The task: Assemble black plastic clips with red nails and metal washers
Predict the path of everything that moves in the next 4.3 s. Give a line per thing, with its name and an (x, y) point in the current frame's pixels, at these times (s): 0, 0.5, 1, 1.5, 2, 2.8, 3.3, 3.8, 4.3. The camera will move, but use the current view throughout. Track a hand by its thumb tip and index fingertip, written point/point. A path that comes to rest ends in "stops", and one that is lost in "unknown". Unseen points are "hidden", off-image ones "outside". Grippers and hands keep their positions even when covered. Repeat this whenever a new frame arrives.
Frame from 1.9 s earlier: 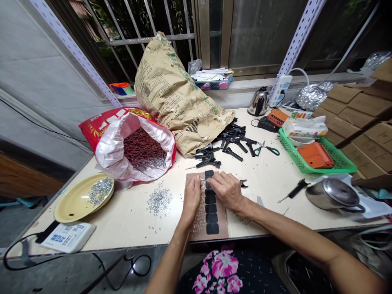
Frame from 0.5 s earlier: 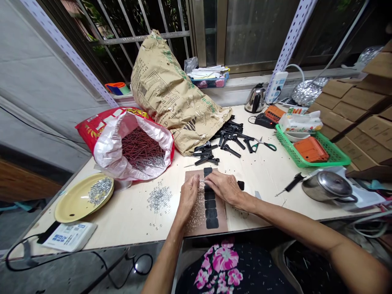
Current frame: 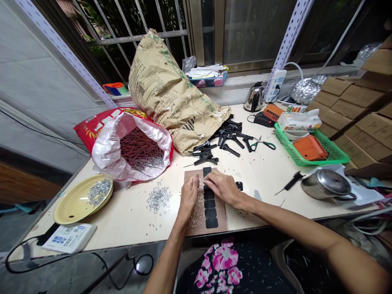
black plastic clip with metal pin: (224, 183) (225, 180) (223, 181) (198, 194) (187, 201) (184, 206) (182, 202) (201, 192) (228, 175)
left hand: (198, 175)/(197, 186) (195, 173)/(202, 183) (197, 175)/(203, 179) (195, 171)/(194, 171) (202, 179)/(205, 175) (203, 183)/(204, 184) (201, 183)/(200, 182) (190, 173)/(191, 170) (195, 190)/(191, 178)
right hand: (205, 181)/(206, 183) (206, 180)/(207, 180) (209, 178)/(208, 178) (206, 173)/(200, 169) (208, 172)/(208, 175) (202, 179)/(203, 183) (198, 175)/(196, 178) (191, 182)/(188, 181) (214, 176)/(218, 177)

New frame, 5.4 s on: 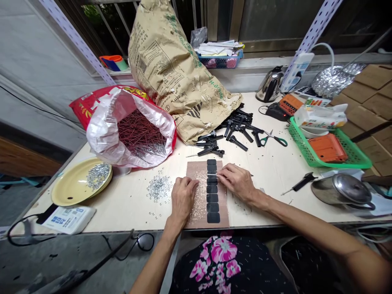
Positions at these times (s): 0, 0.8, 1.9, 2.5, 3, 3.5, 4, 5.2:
black plastic clip with metal pin: (233, 176) (227, 180) (231, 181) (231, 181) (232, 181) (232, 184) (232, 184) (229, 183)
left hand: (198, 184)/(201, 181) (199, 179)/(200, 179) (201, 177)/(199, 178) (202, 176)/(200, 177) (205, 176)/(202, 175) (206, 175)/(204, 175) (207, 175)/(207, 175) (203, 173)/(203, 176)
right hand: (221, 176)/(219, 176) (213, 179)/(212, 179) (214, 181)/(211, 181) (213, 179)/(211, 178) (214, 177)/(213, 177) (213, 179)/(212, 177) (214, 179)/(213, 180) (212, 178)/(210, 177)

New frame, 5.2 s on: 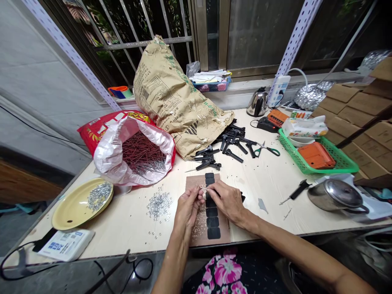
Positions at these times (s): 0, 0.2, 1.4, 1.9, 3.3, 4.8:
left hand: (202, 186)/(202, 189) (201, 186)/(201, 188) (203, 189)/(203, 192) (206, 189)/(206, 190) (204, 186)/(205, 190) (196, 197)/(202, 198)

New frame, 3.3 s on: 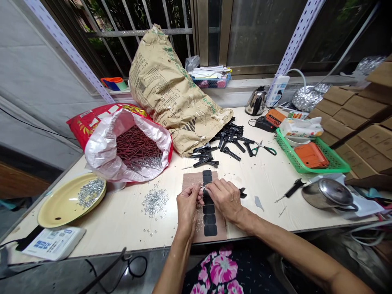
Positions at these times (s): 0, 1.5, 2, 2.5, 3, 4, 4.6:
black plastic clip with metal pin: (227, 191) hidden hidden (198, 227) (227, 206) (236, 200) (239, 198)
left hand: (202, 183)/(203, 188) (193, 194)/(199, 195) unknown

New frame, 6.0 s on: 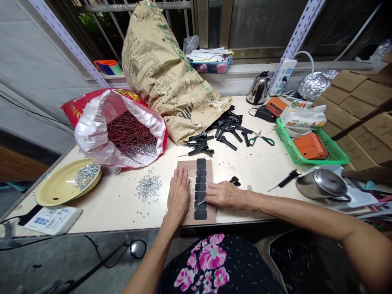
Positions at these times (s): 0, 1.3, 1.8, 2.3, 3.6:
black plastic clip with metal pin: (225, 187) hidden hidden (184, 177) (228, 167)
left hand: (189, 180)/(187, 170) (189, 191)/(186, 177) unknown

